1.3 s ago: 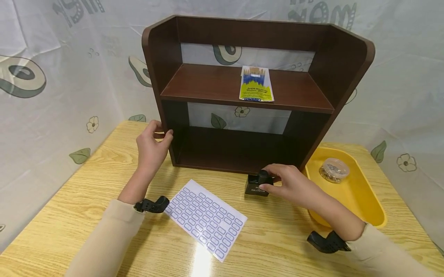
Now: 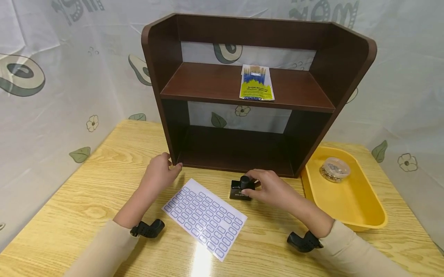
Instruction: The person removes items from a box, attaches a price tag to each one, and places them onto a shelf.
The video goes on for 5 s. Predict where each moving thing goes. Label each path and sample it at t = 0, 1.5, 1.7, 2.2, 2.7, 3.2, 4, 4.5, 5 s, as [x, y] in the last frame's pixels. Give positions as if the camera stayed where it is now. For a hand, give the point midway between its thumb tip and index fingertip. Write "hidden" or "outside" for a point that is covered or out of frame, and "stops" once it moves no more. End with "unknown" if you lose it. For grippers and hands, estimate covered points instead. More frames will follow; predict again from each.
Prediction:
sheet of blue-bordered labels: [205, 218] [209, 226] [213, 226] [234, 220] [242, 219] [235, 202] stops
small price sticker: [202, 195] [209, 201] [214, 199] [232, 195] [237, 196] [233, 181] stops
left hand: [181, 162] [203, 194] [207, 192] [223, 188] [235, 199] [234, 186] [239, 187] stops
right hand: [248, 186] [247, 178] [248, 177] [239, 191] [241, 192] [251, 180] [244, 185] [246, 186] [246, 189]

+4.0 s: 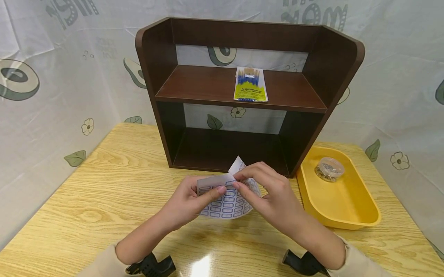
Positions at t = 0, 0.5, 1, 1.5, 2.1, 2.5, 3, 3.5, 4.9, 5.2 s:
sheet of blue-bordered labels: [228, 199] [227, 201] [228, 202] [231, 205] [236, 232] [229, 234] stops
small price sticker: [230, 184] [230, 182] [230, 184] [237, 180] [245, 175] [248, 177] [248, 181] [247, 187] [239, 197] [239, 197]
left hand: [234, 187] [234, 186] [233, 187] [235, 192] [228, 213] [217, 217] [211, 217] [221, 199] [240, 191] [242, 191]
right hand: [239, 185] [241, 186] [241, 189] [248, 186] [255, 178] [256, 181] [256, 183] [255, 191] [247, 201] [246, 201]

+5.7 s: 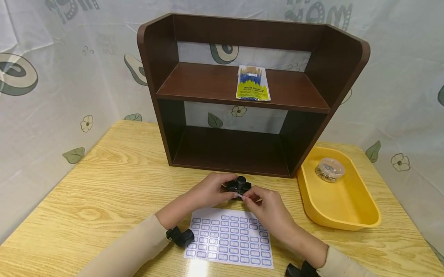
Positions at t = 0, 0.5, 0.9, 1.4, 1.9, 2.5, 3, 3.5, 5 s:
black ink bottle: [239, 189] [239, 189] [240, 189] [239, 189] [238, 190] [239, 190] [238, 189] [229, 178] [206, 156]
small price sticker: [239, 195] [239, 195] [239, 194] [239, 195] [238, 194] [239, 194] [239, 194] [229, 181] [207, 159]
left hand: [243, 190] [242, 191] [242, 191] [243, 191] [211, 157] [167, 125] stops
right hand: [247, 200] [250, 196] [248, 190] [248, 191] [248, 189] [248, 190] [248, 190] [238, 178] [217, 155]

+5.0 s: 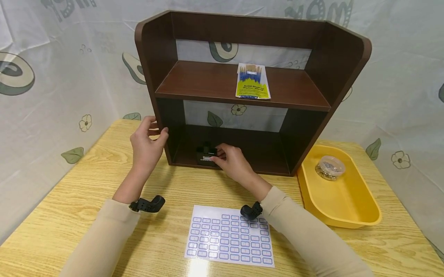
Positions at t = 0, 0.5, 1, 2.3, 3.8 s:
right hand: [217, 154] [217, 154] [220, 157] [304, 169] [332, 159]

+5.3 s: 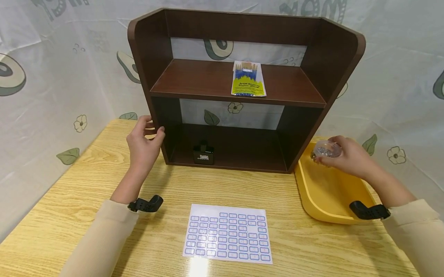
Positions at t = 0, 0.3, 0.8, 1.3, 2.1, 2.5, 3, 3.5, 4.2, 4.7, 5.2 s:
clear round tub of tacks: [326, 152] [324, 156] [305, 170] [271, 183] [244, 189] stops
right hand: [328, 151] [324, 155] [303, 171] [270, 183] [244, 187] [241, 188] [243, 187] [257, 204] [260, 215] [258, 216] [262, 215]

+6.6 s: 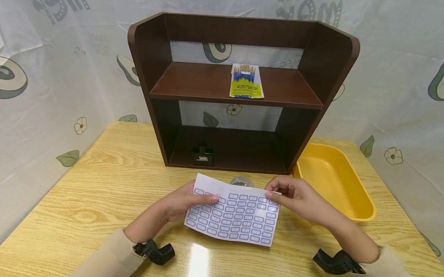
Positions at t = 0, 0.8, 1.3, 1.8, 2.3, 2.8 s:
left hand: [227, 196] [232, 197] [235, 197] [236, 200] [237, 203] [237, 205]
right hand: [270, 196] [260, 196] [253, 199] [252, 206] [250, 209] [253, 205]

